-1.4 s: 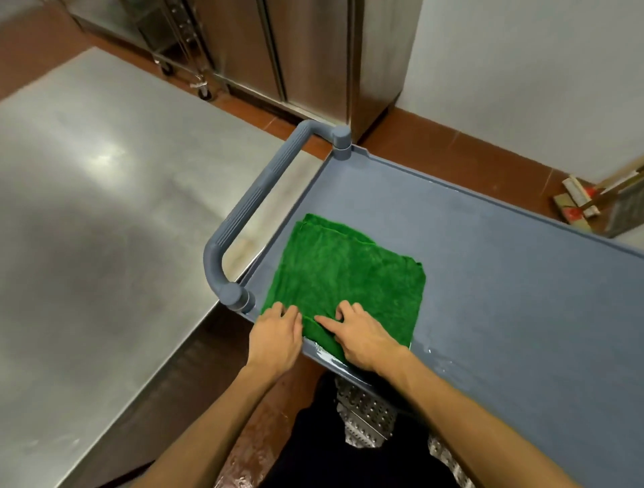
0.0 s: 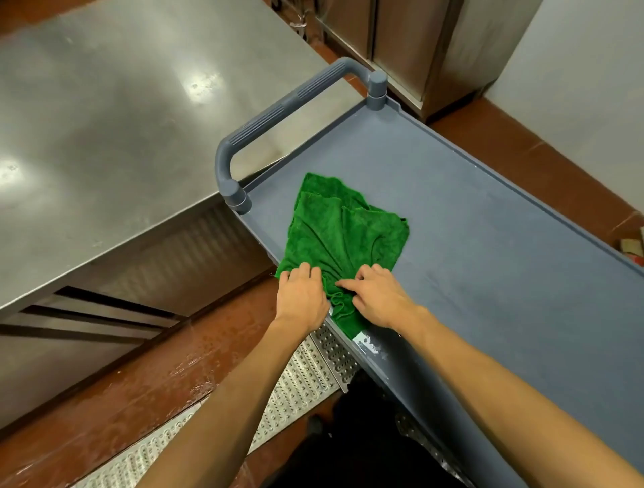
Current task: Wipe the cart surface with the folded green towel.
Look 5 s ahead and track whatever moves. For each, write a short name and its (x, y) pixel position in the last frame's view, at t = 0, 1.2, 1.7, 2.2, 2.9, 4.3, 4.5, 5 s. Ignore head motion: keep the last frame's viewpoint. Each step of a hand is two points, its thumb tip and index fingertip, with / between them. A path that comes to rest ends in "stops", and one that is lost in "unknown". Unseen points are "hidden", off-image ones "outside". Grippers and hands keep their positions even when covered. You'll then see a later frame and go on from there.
green towel: (340, 247) (397, 318) (438, 361) (491, 408) (542, 436) (536, 434) (529, 425) (457, 388)
left hand: (323, 286)/(316, 277) (391, 371)/(384, 351) (434, 412)/(423, 394) (488, 465)/(472, 435) (533, 483)/(526, 462) (347, 269)/(338, 258) (340, 273)/(336, 260) (340, 275)/(337, 254)
right hand: (355, 290)/(336, 275) (423, 387)/(408, 363) (466, 433)/(449, 405) outside/(504, 460) outside outside/(564, 416) outside/(555, 412) (448, 446)/(466, 366)

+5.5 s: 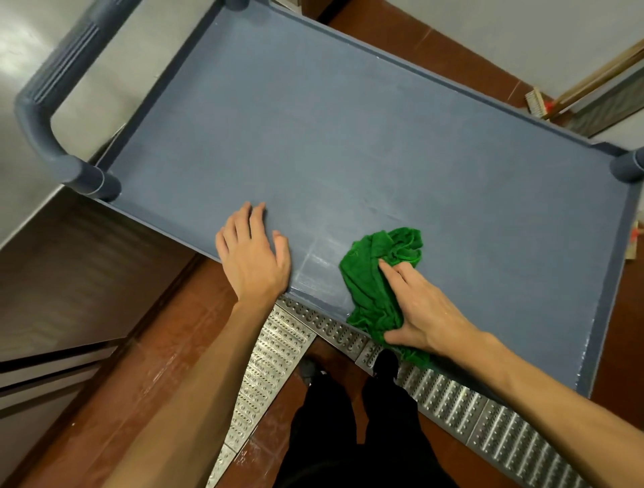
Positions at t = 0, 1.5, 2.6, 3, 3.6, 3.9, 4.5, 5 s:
green towel: (380, 285) (320, 245) (503, 224) (554, 211) (509, 146) (457, 122) (282, 184) (318, 214)
left hand: (273, 233)/(258, 210) (268, 235)/(262, 218) (291, 232)/(278, 212) (277, 213)/(269, 204) (292, 218)/(287, 200) (292, 219)/(289, 200) (268, 194)/(239, 175) (256, 196)/(249, 182)
right hand: (377, 333)/(380, 251) (318, 283)/(294, 229) (531, 256)/(511, 216) (558, 227)/(593, 197) (521, 139)/(530, 121) (461, 112)/(461, 92) (267, 201)/(254, 184) (304, 245)/(286, 253)

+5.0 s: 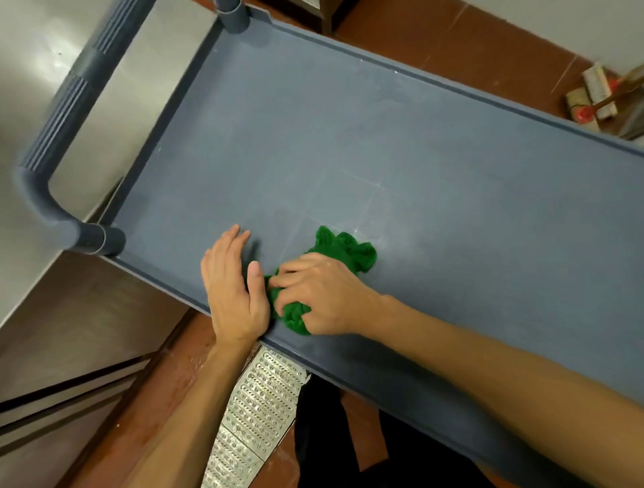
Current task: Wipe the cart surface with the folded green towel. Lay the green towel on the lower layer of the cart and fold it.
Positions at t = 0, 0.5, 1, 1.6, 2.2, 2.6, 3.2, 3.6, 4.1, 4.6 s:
green towel: (324, 270) (377, 340) (441, 398) outside hidden outside outside outside outside outside
left hand: (252, 257)/(247, 234) (260, 259)/(265, 243) (262, 262)/(270, 248) (415, 477)/(430, 407) outside unknown
right hand: (308, 308)/(288, 315) (391, 380)/(362, 391) (465, 440)/(413, 428) outside/(466, 485) unknown

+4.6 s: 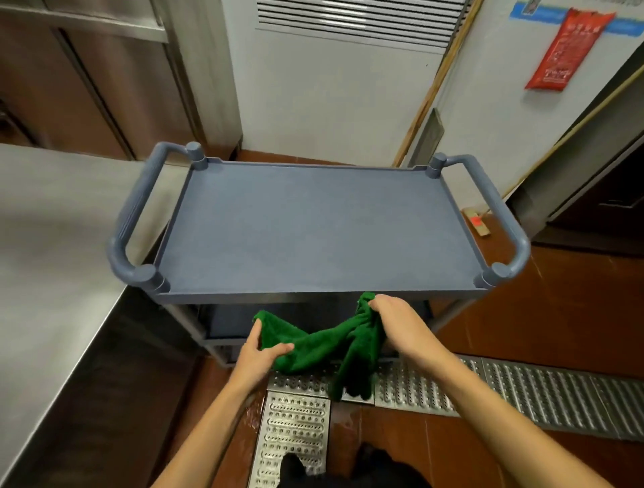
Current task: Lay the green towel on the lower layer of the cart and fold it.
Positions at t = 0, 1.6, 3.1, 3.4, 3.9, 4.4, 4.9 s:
green towel: (327, 347) (308, 350) (292, 237) (286, 262) (285, 270) (287, 282) (292, 299)
left hand: (297, 347)/(264, 319) (238, 352)/(242, 341) (247, 245)/(251, 237) (255, 277)/(258, 273) (250, 290)/(254, 283) (255, 303)/(257, 299) (255, 312)/(257, 310)
right hand: (366, 303)/(374, 316) (359, 331)/(344, 318) (318, 238)/(318, 233) (317, 267)/(319, 266) (318, 277)/(316, 271) (322, 289)/(321, 287) (326, 308)/(322, 304)

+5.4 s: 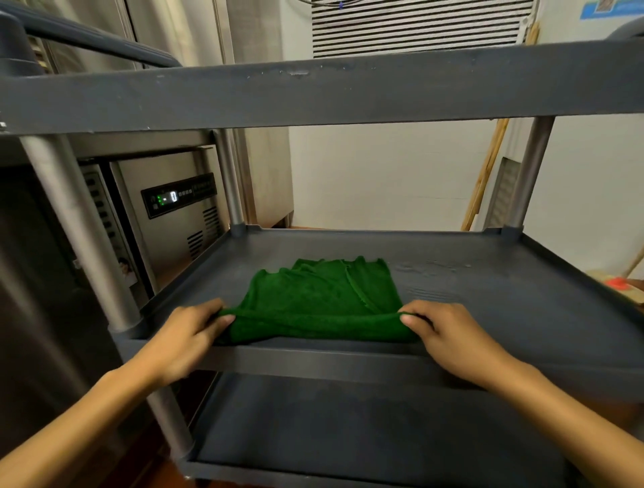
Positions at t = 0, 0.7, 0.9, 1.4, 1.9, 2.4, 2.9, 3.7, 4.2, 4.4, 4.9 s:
green towel: (317, 302) (327, 313) (337, 306) (351, 299) (354, 334) (369, 319) (384, 218) (411, 250) (421, 270) (424, 277) (432, 295)
left hand: (231, 318)/(221, 332) (229, 285)/(227, 299) (235, 272)/(245, 281) (266, 241)/(275, 252) (319, 298)/(313, 289) (304, 328)/(323, 309) (332, 200)/(338, 197) (366, 258)/(369, 259) (370, 279)/(370, 276) (369, 287)/(366, 285) (360, 306)/(356, 313)
right hand: (403, 317)/(397, 319) (431, 287)/(414, 294) (442, 279)/(421, 285) (448, 236)/(432, 245) (422, 299)/(421, 295) (446, 320)/(433, 317) (454, 177)/(448, 179) (491, 272)/(467, 260) (513, 295)/(483, 283) (522, 303)/(489, 290) (543, 321)/(505, 310)

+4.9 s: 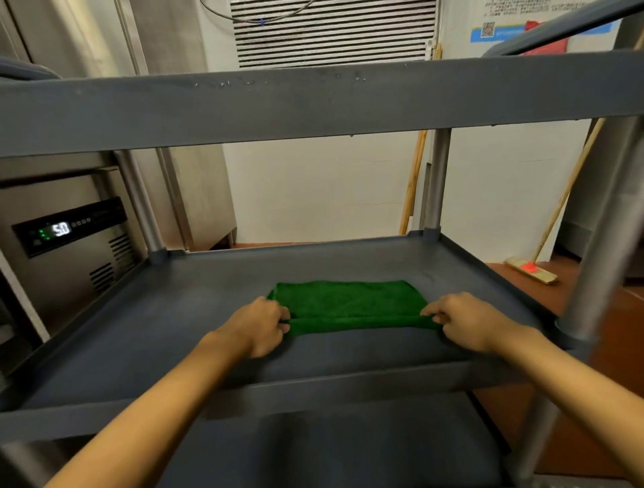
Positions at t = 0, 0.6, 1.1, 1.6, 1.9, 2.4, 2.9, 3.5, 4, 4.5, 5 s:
green towel: (352, 306) (351, 334) (347, 355) (350, 279) (369, 210) (393, 255) (395, 264) (396, 283) (395, 295) (392, 312) (388, 334)
left hand: (282, 327)/(279, 335) (271, 349)/(259, 360) (256, 359)/(241, 373) (276, 239)/(278, 245) (314, 186)/(317, 187) (355, 259)/(354, 263) (352, 272)/(347, 281) (348, 290)/(344, 302) (343, 301)/(341, 314) (338, 315)/(333, 326) (326, 338)/(316, 356)
right hand: (451, 319)/(421, 311) (454, 337)/(427, 333) (444, 352)/(452, 359) (426, 232)/(424, 233) (433, 180)/(434, 182) (452, 258)/(443, 253) (462, 277)/(449, 269) (470, 302)/(447, 286) (475, 320)/(450, 305) (478, 338)/(451, 325) (494, 345)/(457, 351)

